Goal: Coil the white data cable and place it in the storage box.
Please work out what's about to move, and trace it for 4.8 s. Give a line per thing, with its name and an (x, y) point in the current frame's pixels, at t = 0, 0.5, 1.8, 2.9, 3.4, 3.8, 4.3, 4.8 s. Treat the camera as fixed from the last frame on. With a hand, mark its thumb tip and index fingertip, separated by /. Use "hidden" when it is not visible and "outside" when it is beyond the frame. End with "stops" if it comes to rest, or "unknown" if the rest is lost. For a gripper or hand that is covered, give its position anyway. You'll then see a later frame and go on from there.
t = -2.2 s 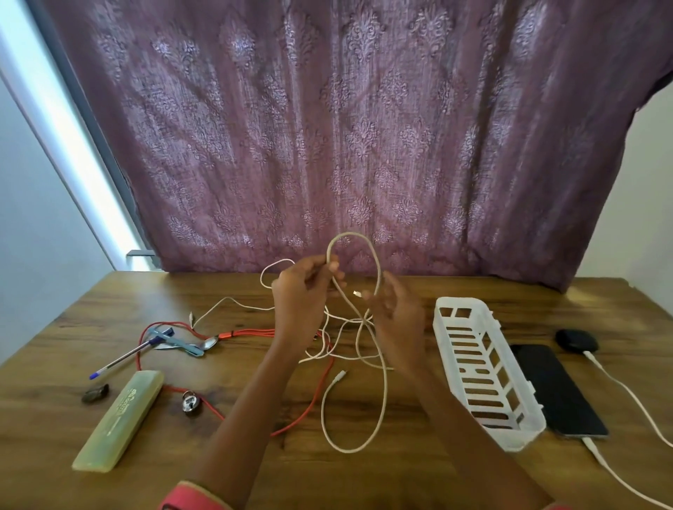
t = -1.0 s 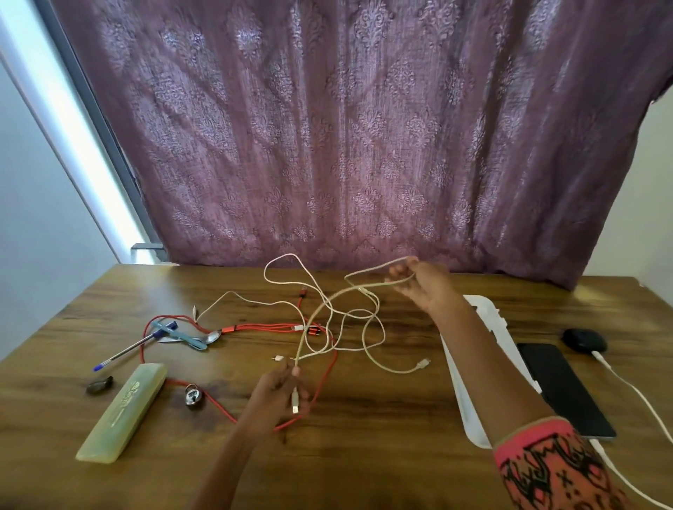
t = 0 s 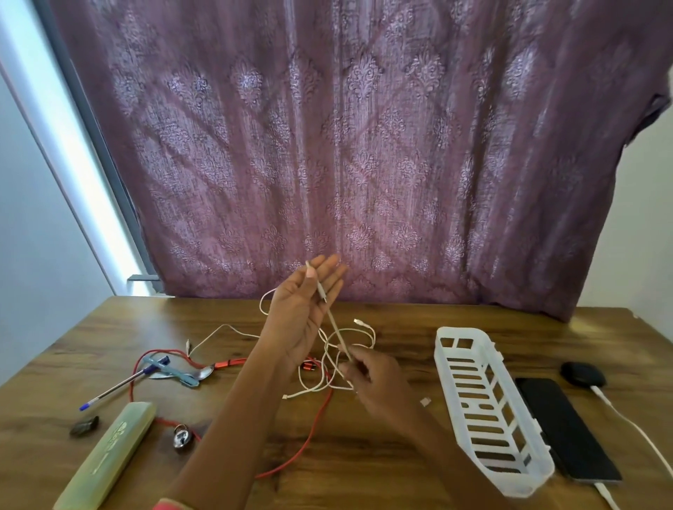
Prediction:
thick off-white data cable: (334, 324) (359, 351) (337, 320) (353, 310) (330, 302) (331, 314) (358, 325) (356, 324)
left hand: (312, 267)/(328, 255) (345, 298)/(362, 291) (314, 265)/(333, 265) (333, 281)/(341, 301) (308, 274)/(321, 285) (331, 294)/(342, 305) (360, 305)/(372, 332) (333, 285)/(341, 311)
right hand: (343, 361)/(335, 341) (387, 339)/(380, 324) (362, 366)/(355, 339) (369, 277)/(349, 270) (346, 345)/(339, 335) (362, 359)/(351, 347) (368, 300)/(360, 292) (369, 312)/(362, 308)

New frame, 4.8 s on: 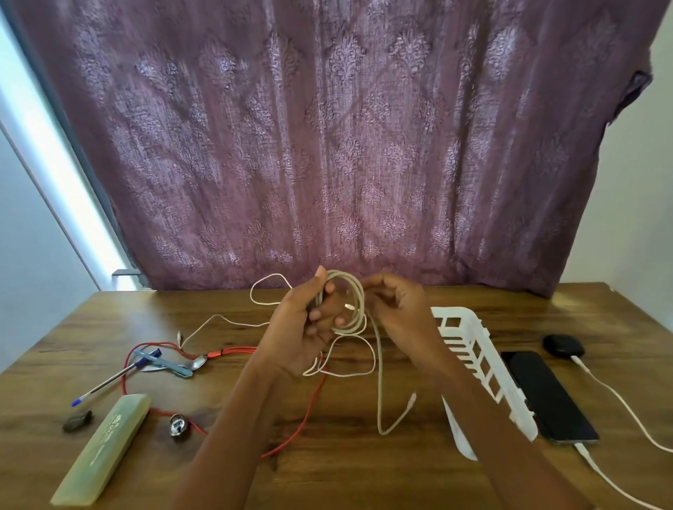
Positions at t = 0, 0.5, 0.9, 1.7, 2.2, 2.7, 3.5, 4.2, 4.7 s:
thick off-white data cable: (347, 305) (344, 307) (348, 306) (358, 310) (354, 313) (354, 308) (361, 299) (347, 283) (337, 293)
left hand: (323, 267)/(331, 292) (319, 273)/(329, 294) (324, 273)/(336, 298) (343, 291)/(362, 294) (344, 296)/(358, 299) (341, 292)/(359, 298) (347, 286)/(363, 274) (321, 280)/(330, 268) (312, 291)/(322, 282)
right hand: (359, 293)/(352, 289) (351, 308)/(346, 302) (361, 302)/(349, 307) (370, 297)/(358, 307) (364, 295)/(365, 290) (360, 305)/(372, 299) (369, 276)/(371, 284) (375, 288)/(367, 286) (430, 245)/(414, 254)

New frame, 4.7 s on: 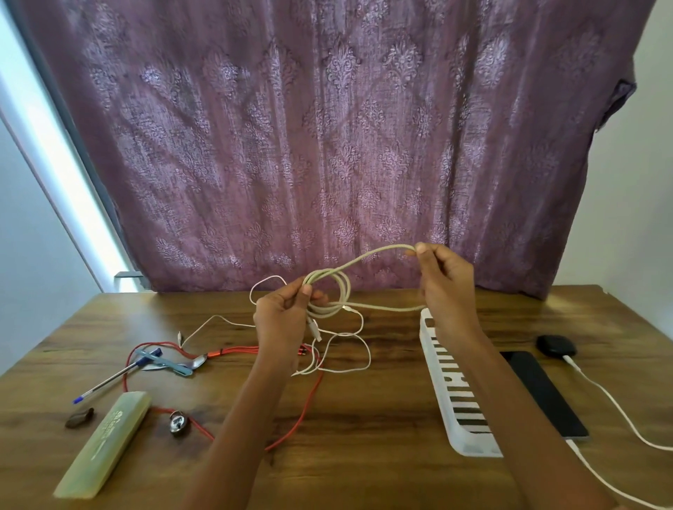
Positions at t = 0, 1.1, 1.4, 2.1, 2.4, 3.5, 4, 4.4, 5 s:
thick off-white data cable: (332, 290) (305, 280) (332, 286) (351, 309) (359, 309) (352, 305) (337, 294) (343, 299) (335, 298)
left hand: (308, 289)/(318, 281) (284, 279)/(295, 275) (311, 281)/(321, 276) (348, 284)/(351, 268) (350, 284)/(357, 265) (345, 283)/(353, 277) (330, 278)/(335, 266) (333, 286)/(337, 273) (325, 283)/(325, 272)
right hand: (420, 245)/(405, 253) (372, 336)/(365, 323) (353, 291)/(360, 279) (346, 284)/(348, 269) (360, 293)/(355, 264) (356, 284)/(362, 280) (349, 295)/(354, 305) (379, 253)/(376, 262) (356, 295)/(355, 270)

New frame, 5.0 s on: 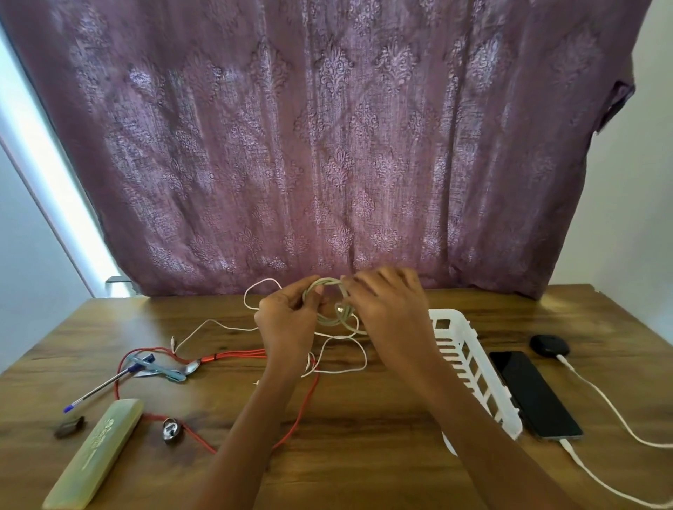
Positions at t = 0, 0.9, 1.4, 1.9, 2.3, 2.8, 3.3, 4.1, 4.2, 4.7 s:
thick off-white data cable: (329, 302) (322, 289) (313, 289) (329, 302) (342, 316) (346, 310) (343, 310) (342, 301) (340, 300) (333, 310)
left hand: (318, 287)/(319, 275) (300, 283)/(297, 275) (294, 284)/(291, 276) (316, 295)/(313, 289) (346, 301)/(350, 270) (341, 295)/(345, 280) (335, 297)/(336, 285) (330, 290)/(335, 281) (329, 291)/(333, 281) (326, 298)/(325, 287)
right hand: (350, 298)/(349, 273) (383, 279)/(373, 283) (396, 297)/(381, 300) (342, 290)/(346, 273) (350, 294)/(344, 285) (359, 282)/(354, 280) (347, 301)/(344, 287) (353, 293)/(366, 293) (354, 297)/(363, 295) (349, 306)/(348, 305)

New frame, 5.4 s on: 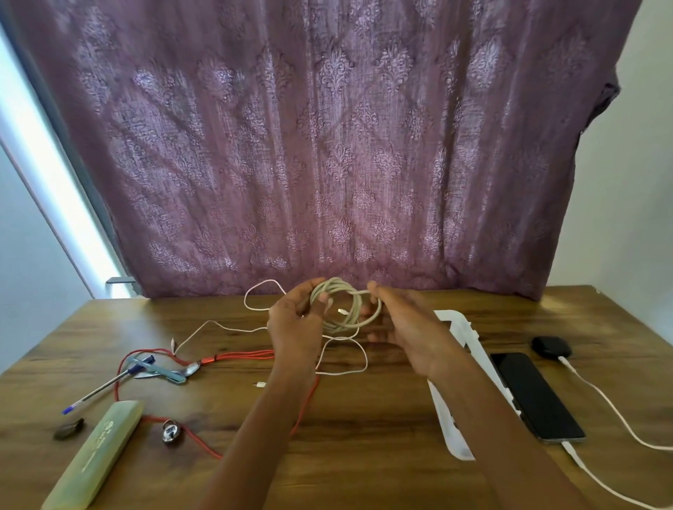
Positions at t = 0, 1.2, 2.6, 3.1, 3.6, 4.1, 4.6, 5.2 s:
thick off-white data cable: (340, 306) (346, 321) (354, 312) (352, 319) (341, 308) (344, 304) (340, 302) (351, 317)
left hand: (328, 294)/(331, 279) (344, 298)/(349, 287) (339, 299)/(347, 278) (353, 300)/(345, 291) (337, 292)/(329, 288) (338, 292)/(331, 286) (332, 288)/(323, 283) (343, 319)/(356, 300)
right hand: (365, 283)/(364, 302) (363, 296)/(349, 303) (365, 301)/(362, 289) (360, 290)/(361, 293) (352, 304)/(359, 309) (365, 294)/(372, 297) (360, 285)/(364, 291) (377, 293)/(367, 291)

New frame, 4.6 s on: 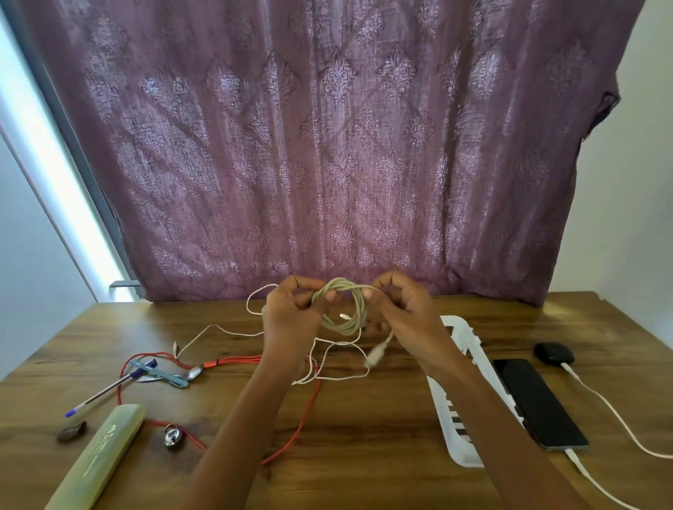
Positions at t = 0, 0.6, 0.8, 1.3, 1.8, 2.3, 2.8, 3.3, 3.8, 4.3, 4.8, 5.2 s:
thick off-white data cable: (343, 307) (354, 322) (355, 331) (356, 324) (353, 314) (345, 308) (350, 312) (355, 316) (356, 317) (353, 314) (423, 350) (474, 384)
left hand: (334, 293)/(325, 288) (346, 324)/(359, 305) (348, 307)/(361, 312) (346, 306)/(356, 303) (342, 298)/(349, 292) (334, 291)/(337, 283) (338, 297)/(342, 284) (351, 312)/(359, 288) (345, 315)/(358, 313) (341, 314)/(352, 310) (408, 343)/(404, 342) (460, 372)/(454, 368)
right hand: (363, 290)/(367, 296) (379, 298)/(369, 296) (377, 296)/(370, 295) (382, 292)/(378, 292) (377, 296)/(373, 292) (366, 299)/(353, 301) (360, 308)/(362, 298) (371, 310)/(362, 298) (370, 308)/(375, 303) (362, 324)/(370, 302) (442, 357)/(441, 347) (493, 382)/(493, 378)

